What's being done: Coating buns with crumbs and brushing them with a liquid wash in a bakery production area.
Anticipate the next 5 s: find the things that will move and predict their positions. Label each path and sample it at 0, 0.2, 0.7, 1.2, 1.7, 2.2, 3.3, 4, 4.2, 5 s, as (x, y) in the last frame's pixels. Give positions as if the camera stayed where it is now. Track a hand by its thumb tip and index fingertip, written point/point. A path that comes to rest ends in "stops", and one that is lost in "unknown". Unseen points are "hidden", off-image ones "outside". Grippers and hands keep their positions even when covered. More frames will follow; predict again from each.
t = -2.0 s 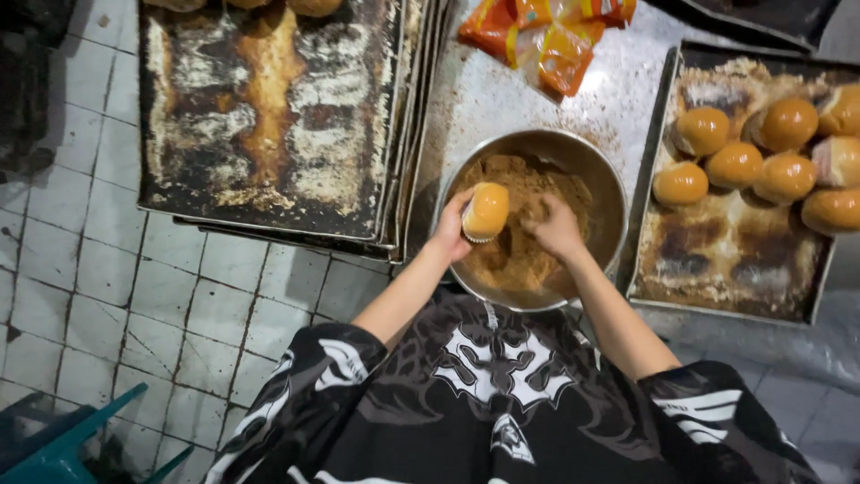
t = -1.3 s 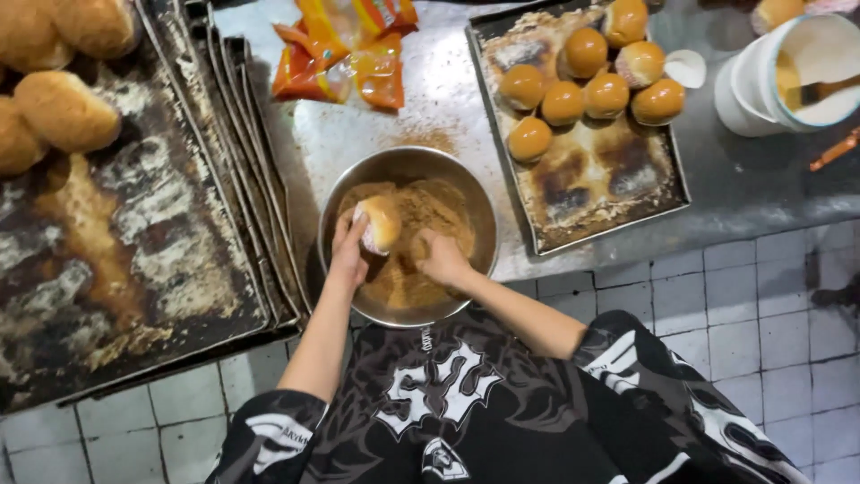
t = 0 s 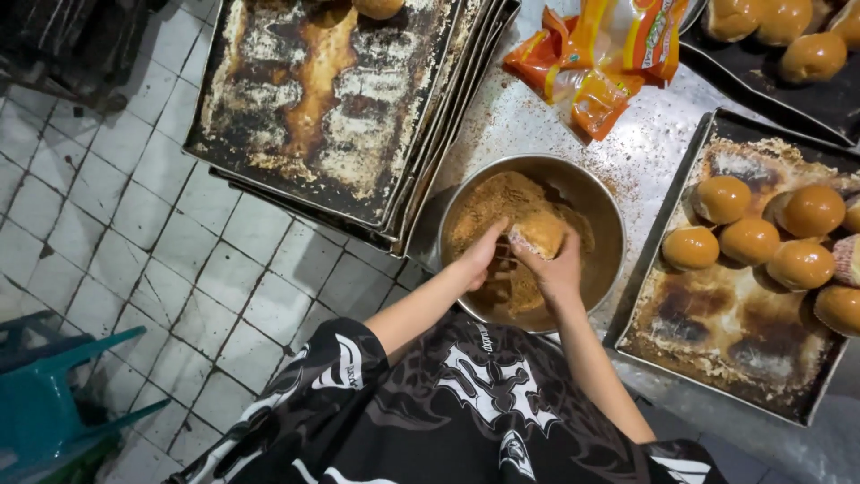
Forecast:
round bun in paper cup: (537, 235) (548, 232) (431, 1) (424, 2) stops
round bun in paper cup: (691, 247) (691, 247) (691, 247) (691, 247) (695, 249) (489, 250) (489, 233) (491, 247) (489, 250) (549, 240)
left hand: (508, 212)/(515, 237) (497, 224)/(503, 238) (472, 214)/(485, 224) (485, 231)/(496, 238) (546, 263)/(552, 271) (491, 219)/(504, 231) (479, 207)/(497, 212) (481, 220)/(501, 225) (486, 224)/(503, 231) (499, 236)/(515, 246)
right hand: (513, 248)/(557, 223) (519, 246)/(568, 214) (414, 39)/outside (571, 171)/(613, 152) (665, 243)/(722, 254) (513, 228)/(520, 215) (501, 283)/(511, 257) (515, 282)/(512, 265) (519, 270)/(528, 240) (535, 266)/(567, 220)

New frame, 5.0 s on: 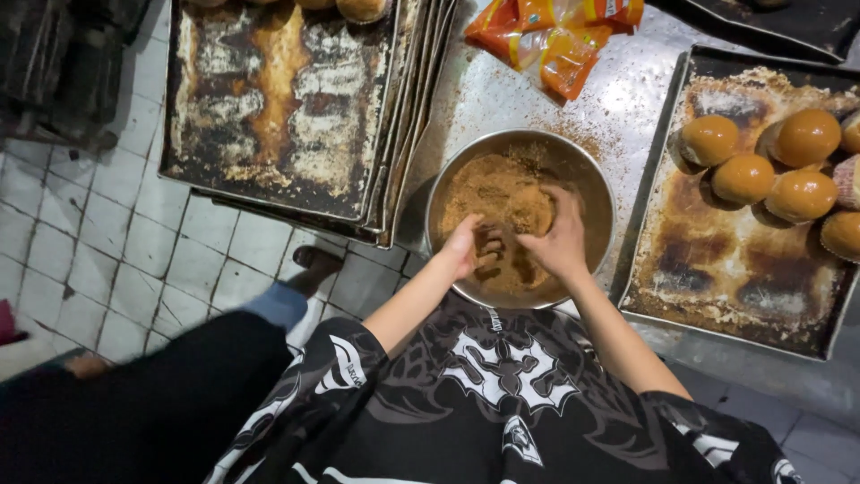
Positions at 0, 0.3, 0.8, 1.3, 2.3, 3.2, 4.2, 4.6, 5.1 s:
round bun in paper cup: (529, 211) (532, 218) (213, 53) (196, 29) stops
round bun in paper cup: (743, 179) (743, 179) (743, 179) (743, 179) (731, 171) (454, 224) (469, 210) (482, 208) (485, 217)
left hand: (484, 216)/(502, 223) (475, 205)/(491, 208) (489, 208)/(502, 206) (438, 155)/(446, 156) (551, 240)/(557, 242) (436, 194)/(454, 202) (455, 188)/(469, 190) (469, 183)/(485, 187) (476, 186)/(492, 193)
right hand: (519, 240)/(543, 188) (516, 223)/(568, 194) (234, 81)/(219, 21) (251, 86)/(242, 25) (698, 181)/(768, 156) (478, 199)/(484, 159) (501, 243)/(512, 220) (505, 219)/(516, 184) (504, 222)/(511, 199)

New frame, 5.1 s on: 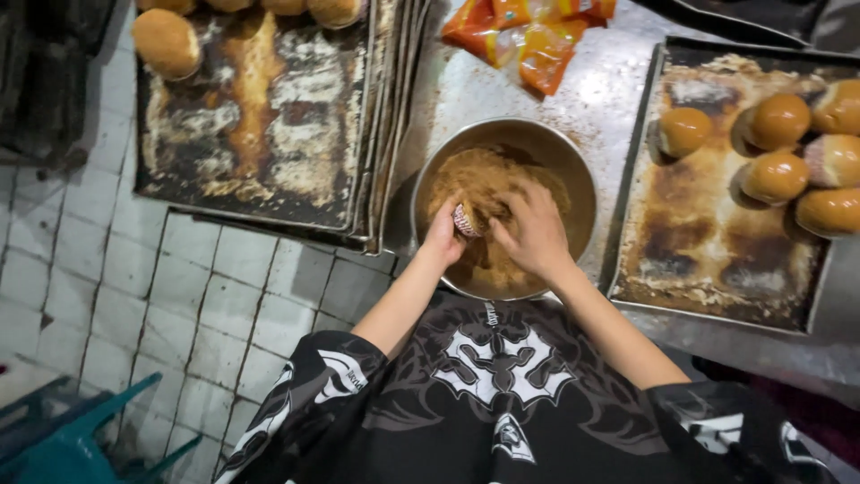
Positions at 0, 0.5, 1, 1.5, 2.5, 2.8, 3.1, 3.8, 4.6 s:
round bun in paper cup: (474, 215) (510, 191) (503, 220) (233, 61) (207, 41) stops
round bun in paper cup: (684, 130) (684, 130) (684, 130) (684, 130) (666, 119) (626, 133) (458, 217) (457, 208) (463, 204)
left hand: (463, 186)/(480, 191) (493, 176)/(503, 190) (444, 193)/(457, 200) (446, 205)/(456, 210) (487, 211)/(501, 211) (488, 201)/(503, 202) (448, 195)/(463, 204) (448, 184)/(463, 191) (455, 174)/(453, 178)
right hand: (494, 220)/(500, 197) (500, 194)/(527, 173) (502, 202)/(512, 208) (239, 95)/(216, 33) (650, 139)/(696, 101) (611, 145)/(667, 108) (443, 238)/(470, 178) (478, 208)/(482, 179) (478, 210)/(480, 177)

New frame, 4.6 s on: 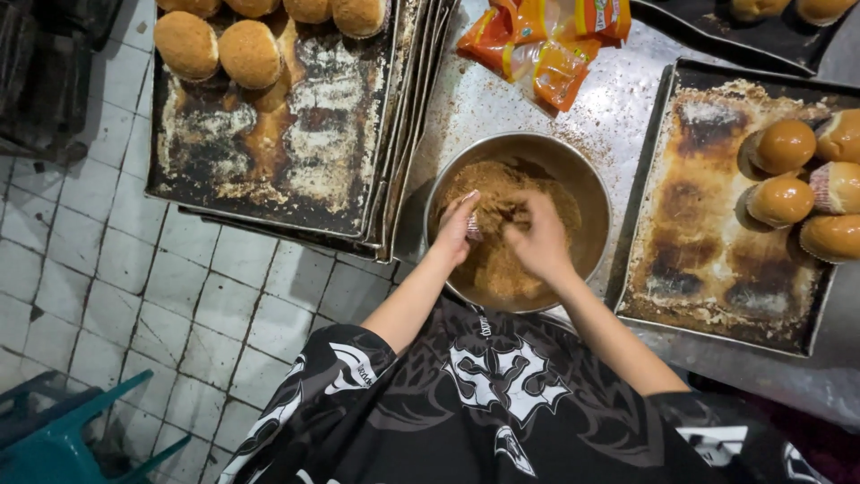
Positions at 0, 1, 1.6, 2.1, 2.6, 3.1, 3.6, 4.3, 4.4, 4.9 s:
round bun in paper cup: (482, 219) (517, 192) (301, 54) (286, 50) stops
round bun in paper cup: (779, 200) (779, 200) (779, 200) (779, 200) (777, 189) (511, 217) (448, 224) (462, 217) (457, 215) (466, 219)
left hand: (478, 191)/(474, 193) (462, 195)/(480, 205) (468, 194)/(484, 201) (502, 213)/(517, 220) (516, 214)/(526, 219) (492, 203)/(507, 213) (432, 195)/(450, 201) (447, 189)/(469, 194) (443, 192)/(465, 196) (455, 194)/(474, 198)
right hand: (505, 230)/(509, 197) (505, 187)/(525, 185) (322, 100)/(305, 32) (650, 186)/(677, 166) (747, 184)/(821, 193) (500, 243)/(554, 176) (481, 246)/(482, 225) (490, 232)/(498, 196) (482, 281)/(485, 235) (483, 238)/(474, 204)

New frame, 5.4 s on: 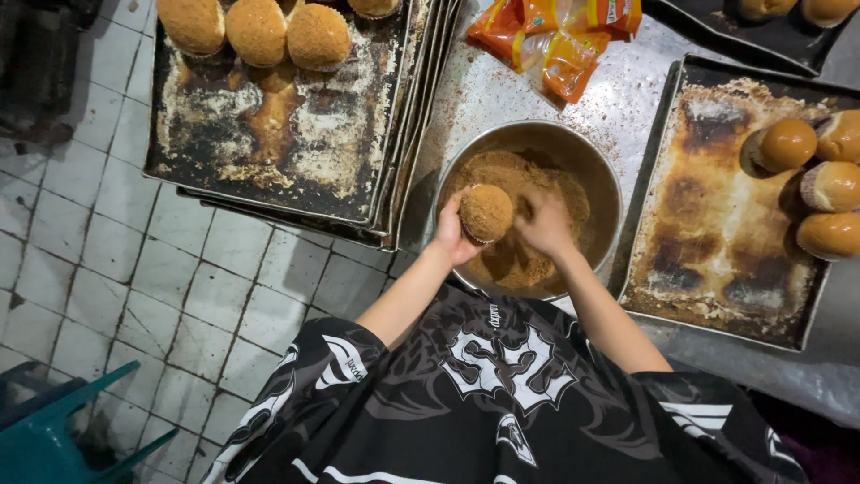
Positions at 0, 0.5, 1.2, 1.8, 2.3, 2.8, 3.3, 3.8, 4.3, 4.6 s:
round bun in paper cup: (485, 212) (480, 221) (502, 210) (534, 219) (402, 102) (370, 47) (360, 43) stops
oval bun in paper cup: (830, 235) (830, 235) (830, 235) (830, 235) (830, 235) (830, 235) (830, 235) (833, 227) (687, 216) (512, 224)
left hand: (465, 185)/(487, 193) (474, 201)/(483, 196) (482, 192)/(496, 202) (484, 207)/(491, 214) (466, 216)/(480, 218) (470, 213)/(480, 220) (497, 212)/(508, 217) (521, 219)/(536, 225) (516, 219)/(524, 221) (492, 205)/(512, 217)
right hand: (512, 217)/(516, 191) (522, 232)/(513, 206) (489, 227)/(521, 185) (522, 227)/(550, 204) (397, 140)/(404, 74) (368, 99)/(378, 34) (685, 188)/(713, 174) (796, 221)/outside (680, 219)/(736, 219) (506, 249)/(555, 190)

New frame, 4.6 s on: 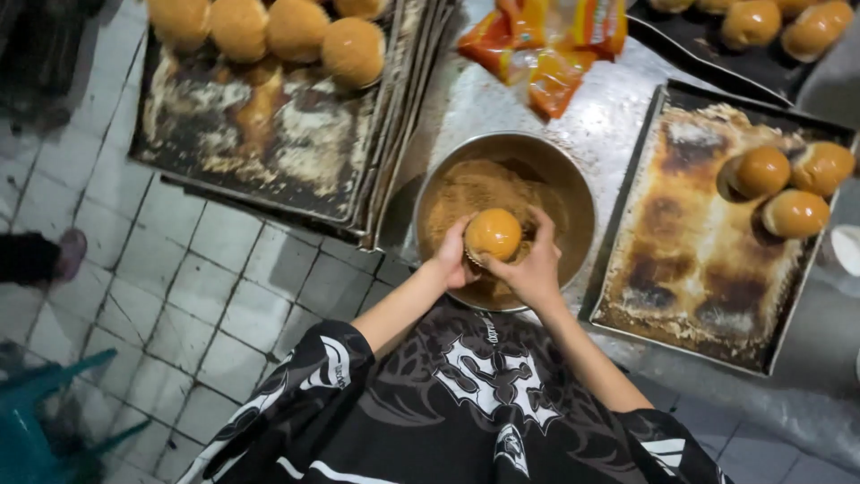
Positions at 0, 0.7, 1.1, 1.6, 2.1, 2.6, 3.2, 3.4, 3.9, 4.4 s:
oval bun in paper cup: (493, 235) (453, 225) (463, 227) (460, 227) (461, 224) (487, 228) (517, 232) (513, 234) (214, 100) (168, 74)
left hand: (475, 216)/(494, 229) (436, 200)/(458, 208) (449, 199)/(471, 206) (454, 203)/(459, 204) (445, 205)/(465, 210) (473, 210)/(484, 221) (476, 221)/(478, 226) (463, 215)/(473, 223) (399, 192)/(424, 200) (418, 226)/(434, 220)
right hand: (483, 259)/(534, 205) (490, 239)/(495, 221) (515, 218)/(511, 191) (480, 256)/(488, 236) (478, 280)/(483, 244) (472, 238)/(500, 201) (497, 237)/(529, 207) (509, 222)/(521, 220) (234, 140)/(201, 83) (240, 117)/(237, 76)

